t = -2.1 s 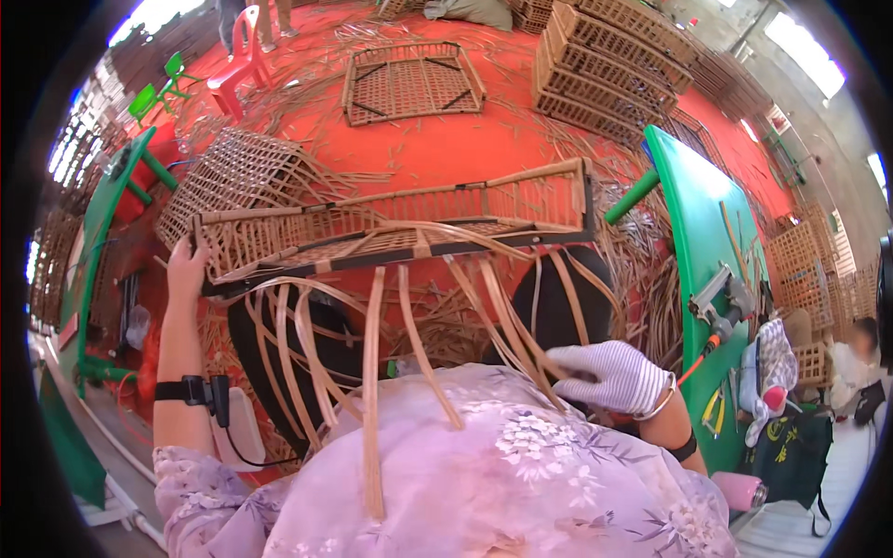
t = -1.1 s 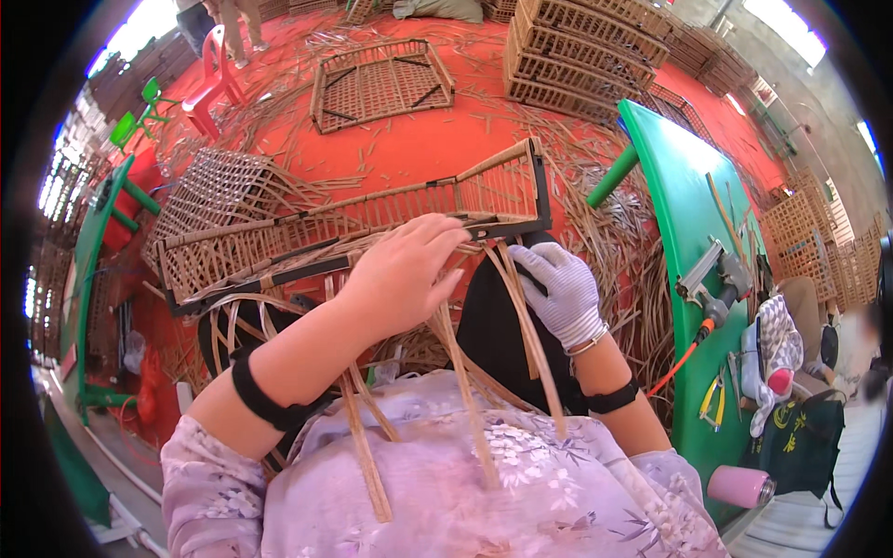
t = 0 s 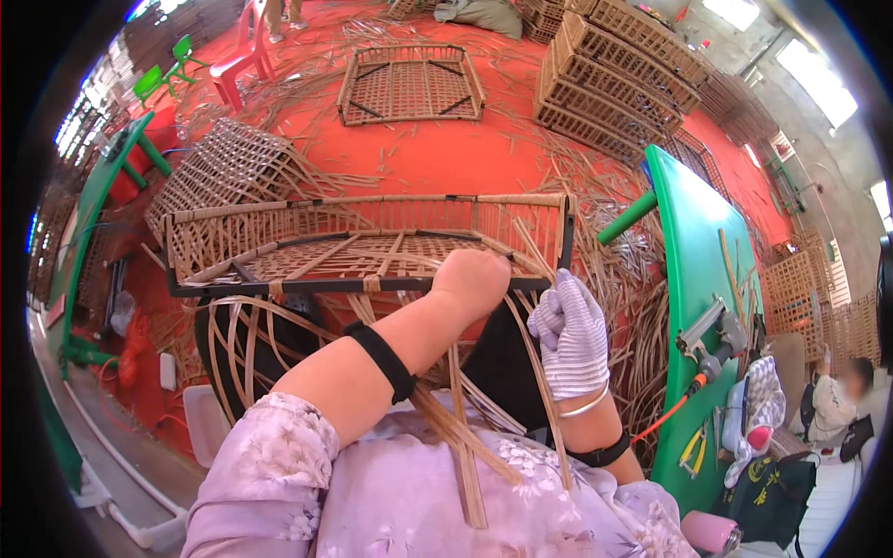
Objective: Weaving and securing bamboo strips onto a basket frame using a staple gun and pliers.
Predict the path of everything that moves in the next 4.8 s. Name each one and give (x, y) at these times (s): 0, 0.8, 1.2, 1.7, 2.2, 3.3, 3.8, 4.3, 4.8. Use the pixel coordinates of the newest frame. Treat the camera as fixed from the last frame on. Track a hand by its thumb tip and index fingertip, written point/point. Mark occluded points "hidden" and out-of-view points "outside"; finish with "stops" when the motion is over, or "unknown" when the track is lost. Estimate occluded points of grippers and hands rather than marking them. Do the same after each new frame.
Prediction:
woven basket frame with black rim and loose strip ends: (374, 248) (366, 260) (363, 259) (360, 258) (387, 249) (362, 257) (352, 255) stops
left hand: (492, 281)/(489, 277) (462, 405)/(456, 394) (470, 391)/(468, 378) (509, 415)/(516, 393) (416, 301)/(424, 314) (444, 264)/(422, 277) (440, 246)/(428, 265) (445, 256)/(428, 273) (455, 251)/(437, 271)
right hand: (569, 270)/(562, 304) (569, 409)/(559, 407) (507, 346)/(493, 326) (500, 297)/(491, 287) (456, 342)/(449, 323) (421, 379)/(431, 402) (464, 346)/(463, 326) (449, 330)/(441, 305) (493, 254)/(498, 310)

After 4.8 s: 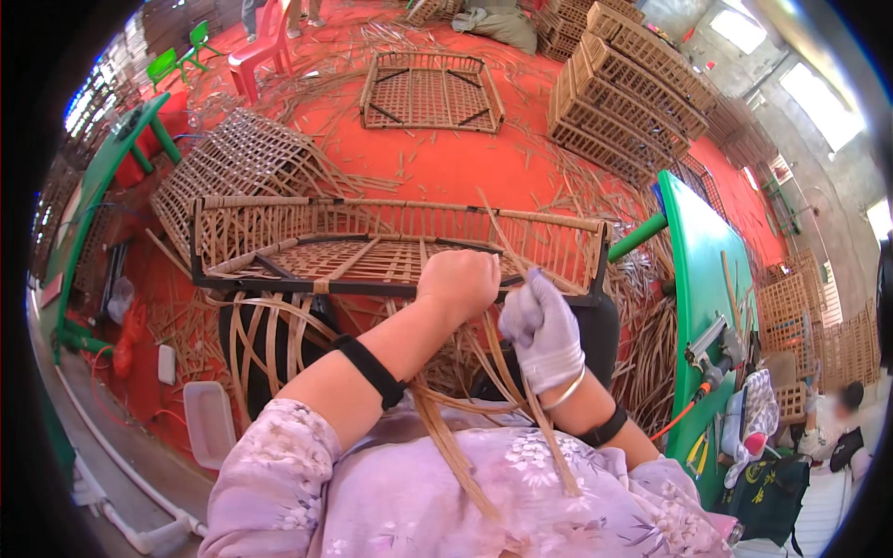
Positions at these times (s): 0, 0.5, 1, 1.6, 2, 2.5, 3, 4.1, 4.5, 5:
left hand: (499, 261)/(477, 279) (502, 258)/(488, 267) (462, 248)/(447, 262) (464, 247)/(444, 271) (468, 246)/(450, 269) (469, 248)/(451, 270) (471, 251)/(453, 270) (454, 239)/(442, 257) (447, 246)/(430, 267) (458, 244)/(438, 268)
right hand: (544, 266)/(549, 317) (569, 293)/(543, 352) (496, 320)/(487, 302) (525, 286)/(531, 326) (562, 305)/(532, 358) (494, 320)/(483, 296) (510, 300)/(499, 291) (519, 314)/(503, 295) (472, 279)/(471, 290) (477, 298)/(478, 333)

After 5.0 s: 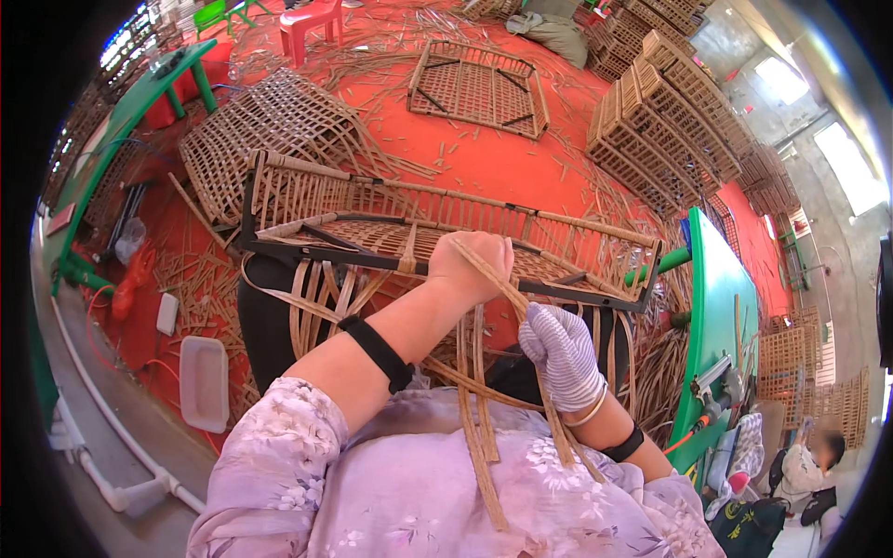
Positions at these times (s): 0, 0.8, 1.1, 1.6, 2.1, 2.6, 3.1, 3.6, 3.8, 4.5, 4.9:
woven basket frame with black rim and loose strip ends: (444, 237) (473, 231) (484, 235) (478, 231) (476, 235) (466, 246) (474, 242) (457, 241) stops
left hand: (509, 244)/(483, 264) (474, 330)/(490, 305) (517, 367)/(543, 334) (546, 312)/(533, 334) (577, 349)/(550, 368) (505, 315)/(511, 303) (469, 332)/(492, 314) (453, 324)/(491, 313) (452, 325)/(485, 313) (512, 284)/(498, 323) (517, 308)/(498, 347)
right hand: (533, 302)/(527, 336) (563, 341)/(549, 373) (570, 360)/(548, 392) (548, 316)/(560, 241) (524, 299)/(533, 253) (525, 297)/(536, 263) (522, 293)/(535, 261) (531, 295)/(544, 265) (532, 292)/(539, 261) (510, 263)/(517, 268) (513, 258)/(521, 263)

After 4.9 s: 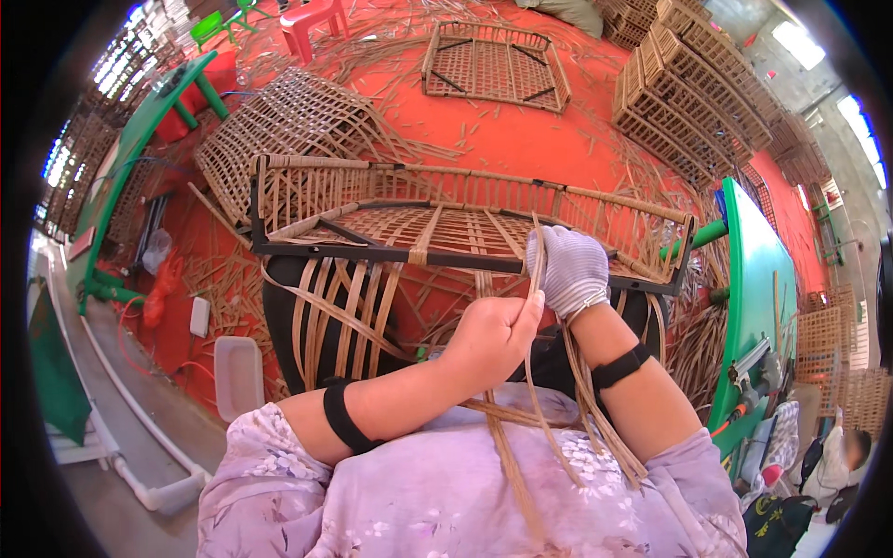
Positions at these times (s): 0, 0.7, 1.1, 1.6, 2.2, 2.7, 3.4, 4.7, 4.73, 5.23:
left hand: (536, 297)/(518, 338) (456, 307)/(472, 289) (472, 306)/(480, 289) (475, 309)/(487, 290) (477, 310)/(485, 289) (483, 262)/(496, 302) (483, 286)/(478, 341) (398, 302)/(413, 284) (399, 301)/(414, 284) (396, 274)/(404, 288)

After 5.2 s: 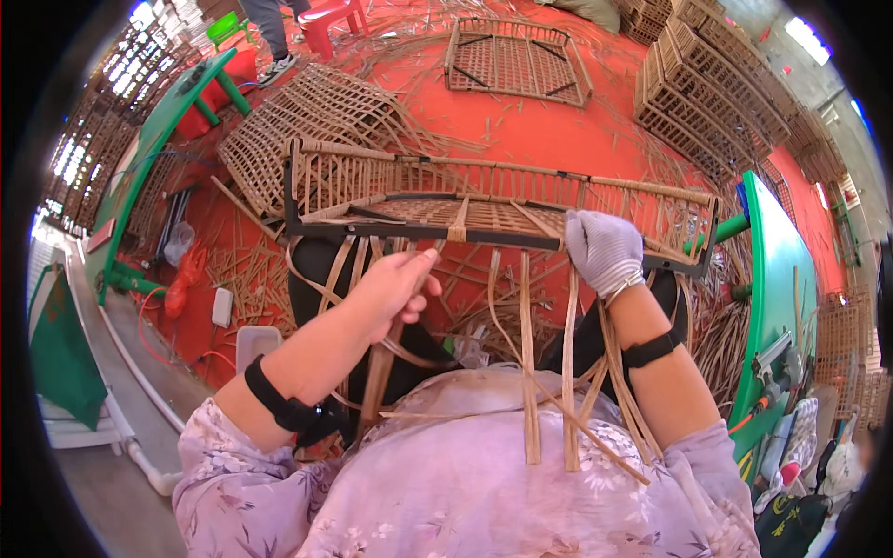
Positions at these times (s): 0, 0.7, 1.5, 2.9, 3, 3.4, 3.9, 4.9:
woven basket frame with black rim and loose strip ends: (495, 206) (525, 205) (498, 202) (513, 205) (515, 206) (512, 207) stops
left hand: (429, 253)/(436, 268) (444, 237)/(443, 271) (454, 280)/(474, 256) (546, 316)/(524, 337) (551, 321)/(527, 341) (553, 318)/(532, 335) (438, 277)/(439, 271) (481, 237)/(479, 269)
right hand: (572, 212)/(581, 232) (578, 188)/(586, 213) (498, 250)/(512, 227) (510, 260)/(552, 254) stops

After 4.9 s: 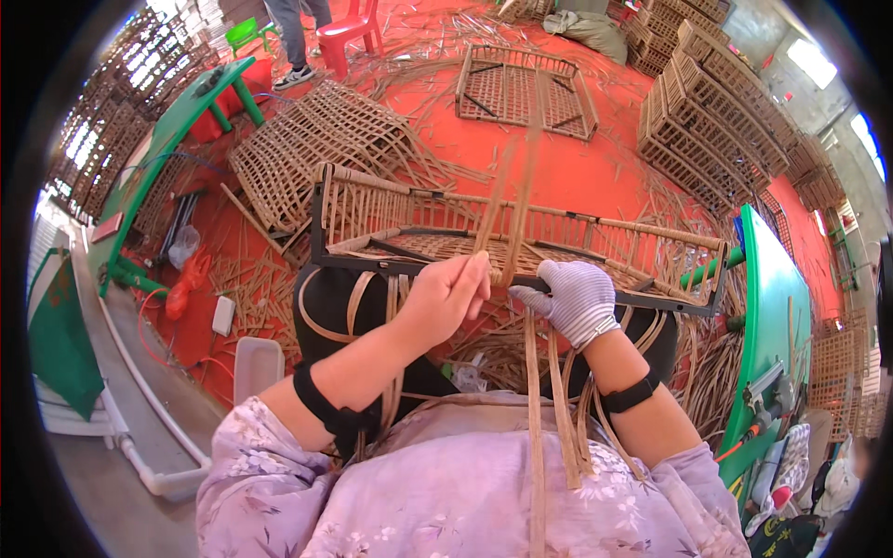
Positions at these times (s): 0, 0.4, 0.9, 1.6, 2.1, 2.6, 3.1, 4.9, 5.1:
left hand: (486, 271)/(483, 301) (486, 319)/(480, 364) (507, 335)/(493, 367) (403, 310)/(424, 291) (476, 289)/(465, 313) (468, 337)/(451, 369) (429, 313)/(440, 299) (435, 306)/(444, 286) (447, 282)/(452, 276)

